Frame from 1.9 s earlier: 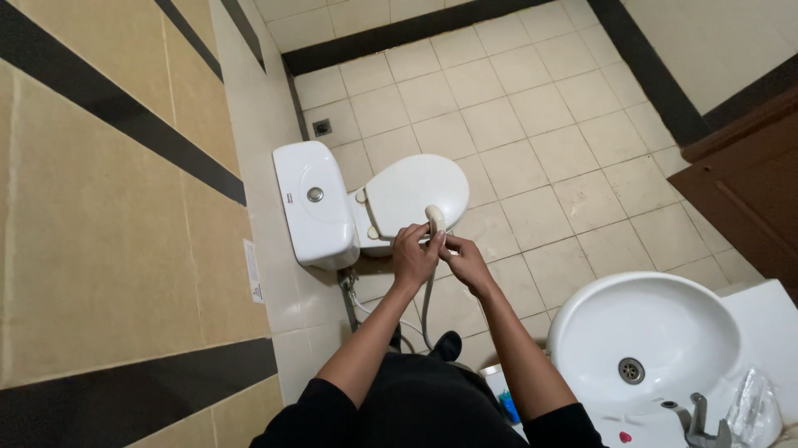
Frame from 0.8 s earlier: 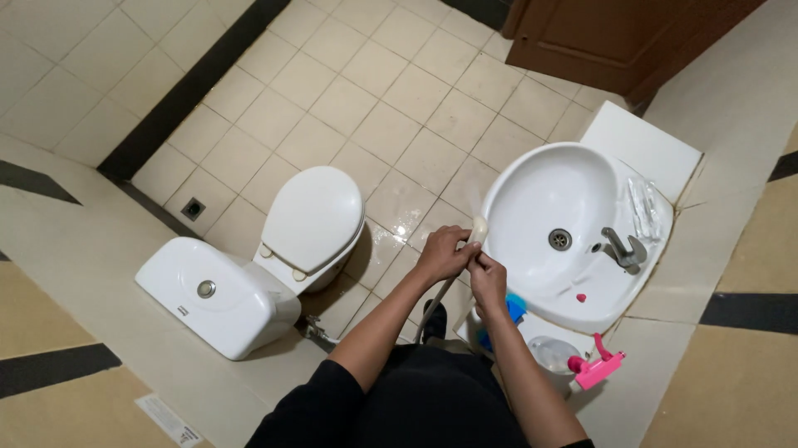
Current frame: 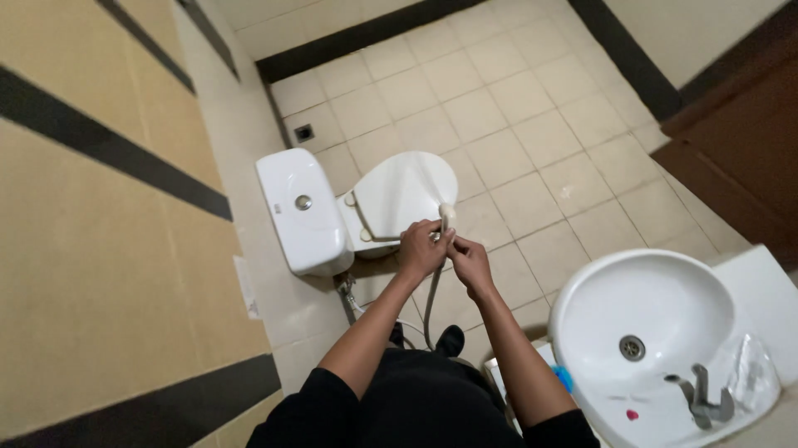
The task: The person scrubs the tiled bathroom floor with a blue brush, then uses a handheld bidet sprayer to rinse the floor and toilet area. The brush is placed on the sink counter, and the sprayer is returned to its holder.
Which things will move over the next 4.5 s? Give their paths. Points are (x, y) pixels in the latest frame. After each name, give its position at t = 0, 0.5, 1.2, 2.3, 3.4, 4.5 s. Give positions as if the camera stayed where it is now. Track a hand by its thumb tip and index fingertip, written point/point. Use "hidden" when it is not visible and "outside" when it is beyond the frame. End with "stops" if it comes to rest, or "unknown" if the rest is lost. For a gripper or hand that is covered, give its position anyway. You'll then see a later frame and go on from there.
white handheld bidet sprayer: (448, 219) (411, 211) (552, 265) (410, 202) (544, 234) (421, 191)
left hand: (452, 231)/(446, 228) (418, 220)/(411, 217) (552, 275)/(542, 272) (413, 212)/(410, 210) (545, 243)/(536, 241) (429, 199)/(420, 198)
right hand: (446, 239)/(439, 240) (414, 230)/(409, 236) (534, 284)/(532, 276) (412, 221)/(410, 219) (528, 255)/(524, 251) (425, 212)/(420, 212)

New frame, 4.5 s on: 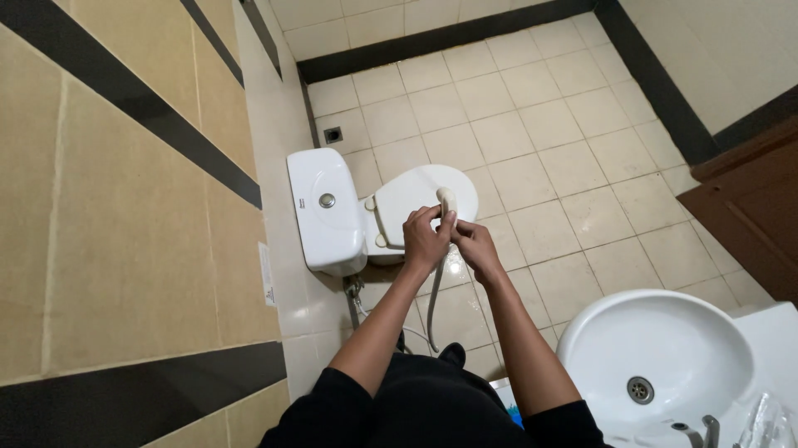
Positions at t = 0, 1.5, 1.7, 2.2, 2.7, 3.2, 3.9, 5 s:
white handheld bidet sprayer: (446, 204) (485, 212) (456, 206) (492, 221) (577, 277) (570, 274) (449, 218) (417, 185)
left hand: (453, 213)/(445, 211) (488, 224)/(482, 221) (462, 218)/(455, 216) (497, 235)/(488, 229) (575, 292)/(569, 284) (570, 286)/(565, 278) (455, 228)/(444, 223) (424, 193)/(412, 194)
right hand: (448, 224)/(442, 225) (481, 234)/(473, 234) (456, 227)/(450, 229) (486, 245)/(477, 243) (560, 297)/(554, 295) (557, 290)/(549, 287) (449, 238)/(441, 239) (420, 213)/(414, 207)

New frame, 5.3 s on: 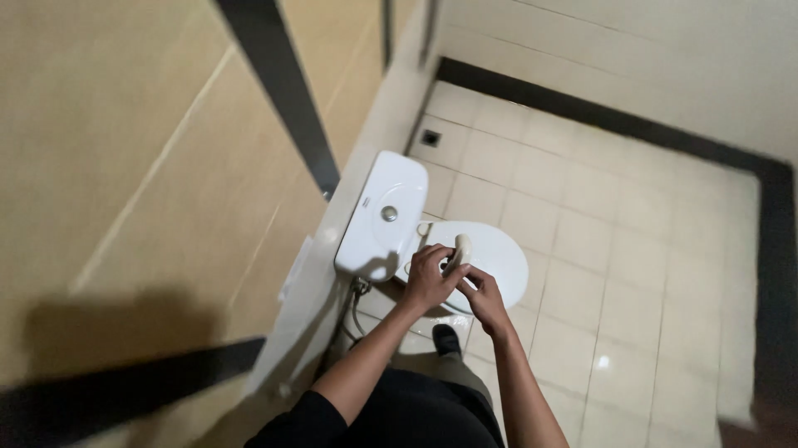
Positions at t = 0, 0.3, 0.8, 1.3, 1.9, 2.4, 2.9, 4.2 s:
white handheld bidet sprayer: (461, 250) (434, 248) (343, 345) (306, 437) (303, 414) (284, 401) (276, 409) (288, 381)
left hand: (467, 265)/(453, 256) (444, 261)/(428, 255) (359, 359)/(338, 358) outside (318, 435)/(285, 443) (283, 434)/(265, 427) (274, 435)/(263, 424) (289, 406)/(270, 401)
right hand: (454, 276)/(447, 271) (436, 277)/(427, 268) (368, 361)/(354, 360) outside/(315, 446) (312, 411)/(293, 407) (292, 410)/(277, 397) (282, 421)/(269, 415) (297, 384)/(287, 372)

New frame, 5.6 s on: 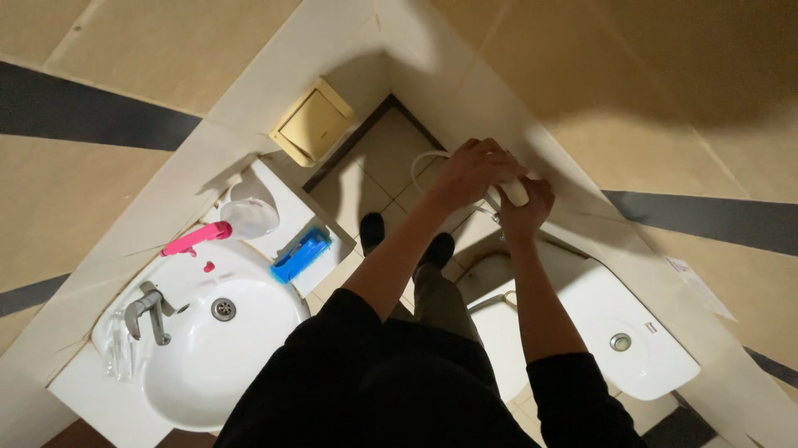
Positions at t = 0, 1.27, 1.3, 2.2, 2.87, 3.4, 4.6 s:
white handheld bidet sprayer: (512, 189) (523, 199) (522, 198) (515, 189) (501, 186) (509, 191) (439, 252)
left hand: (498, 180)/(523, 168) (494, 191)/(513, 179) (493, 191)/(511, 177) (474, 191)/(480, 168) (476, 195)/(484, 171) (489, 187)/(503, 178) (267, 304)/(255, 288)
right hand: (496, 186)/(516, 175) (500, 201)/(517, 185) (500, 202)/(516, 186) (502, 196)/(523, 181) (492, 195)/(512, 183) (491, 194)/(511, 180) (282, 291)/(262, 276)

